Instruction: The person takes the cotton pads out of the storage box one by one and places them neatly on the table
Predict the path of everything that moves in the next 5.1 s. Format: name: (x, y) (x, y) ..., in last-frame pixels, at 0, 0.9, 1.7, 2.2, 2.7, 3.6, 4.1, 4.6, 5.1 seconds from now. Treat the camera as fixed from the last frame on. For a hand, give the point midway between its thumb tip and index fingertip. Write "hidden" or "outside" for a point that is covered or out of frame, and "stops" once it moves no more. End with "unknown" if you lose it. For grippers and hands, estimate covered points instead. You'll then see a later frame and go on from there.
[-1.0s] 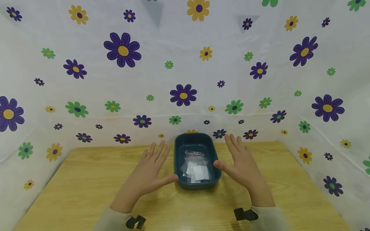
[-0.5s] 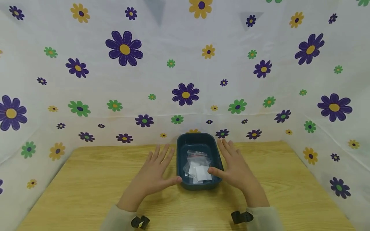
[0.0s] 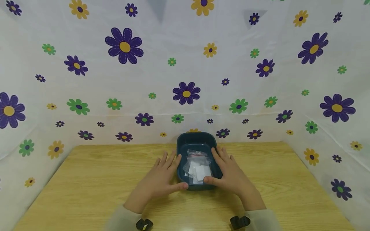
dark teal storage box: (199, 160) (198, 162) (194, 162) (188, 163) (184, 164) (174, 166) (167, 167) (163, 167) (161, 168)
right hand: (201, 160) (197, 164) (193, 166) unknown

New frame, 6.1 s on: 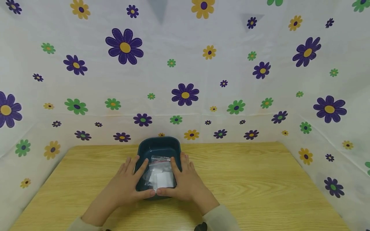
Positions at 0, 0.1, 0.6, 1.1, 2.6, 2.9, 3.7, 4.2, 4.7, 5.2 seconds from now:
cotton pad in clear zip bag: hidden hidden hidden hidden (155, 175) (154, 176) (153, 175) (155, 171) (156, 170) (162, 164)

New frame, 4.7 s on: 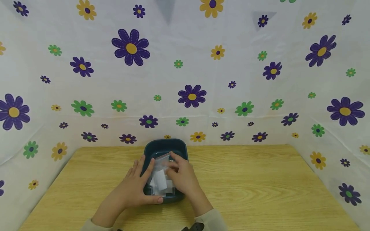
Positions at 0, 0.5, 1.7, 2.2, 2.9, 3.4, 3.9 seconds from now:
cotton pad in clear zip bag: (162, 173) (169, 167) (190, 159) (198, 157) (203, 158) (203, 160) (202, 163)
right hand: (164, 156) (166, 158) (188, 150) (195, 147) (201, 148) (200, 151) (198, 153)

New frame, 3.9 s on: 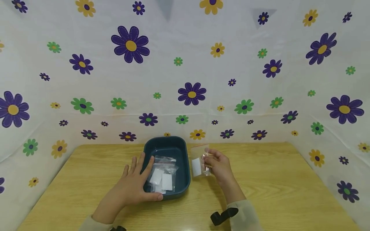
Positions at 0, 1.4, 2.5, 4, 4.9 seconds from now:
cotton pad in clear zip bag: (201, 161) (199, 168) stops
right hand: (198, 151) (197, 157) (196, 155) (164, 159) (164, 157)

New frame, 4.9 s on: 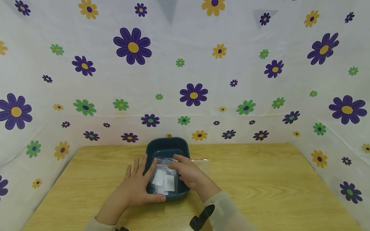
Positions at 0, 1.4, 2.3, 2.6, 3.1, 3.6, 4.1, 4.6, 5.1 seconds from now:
cotton pad in clear zip bag: (168, 177) (170, 168) (197, 166) (206, 164) (211, 162) (214, 162) (217, 163) (217, 164) (218, 166)
right hand: (166, 157) (170, 161) (196, 156) (202, 154) (209, 152) (211, 152) (212, 153) (212, 154) (213, 156)

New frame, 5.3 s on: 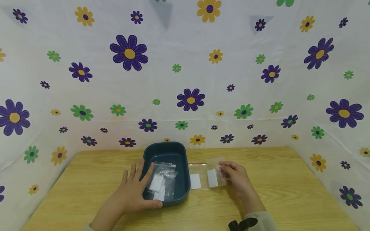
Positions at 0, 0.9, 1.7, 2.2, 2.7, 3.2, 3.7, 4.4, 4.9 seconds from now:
right hand: (213, 161) (213, 166) (219, 163) (214, 160) (196, 160) (181, 162) (175, 160) (170, 163) (169, 165)

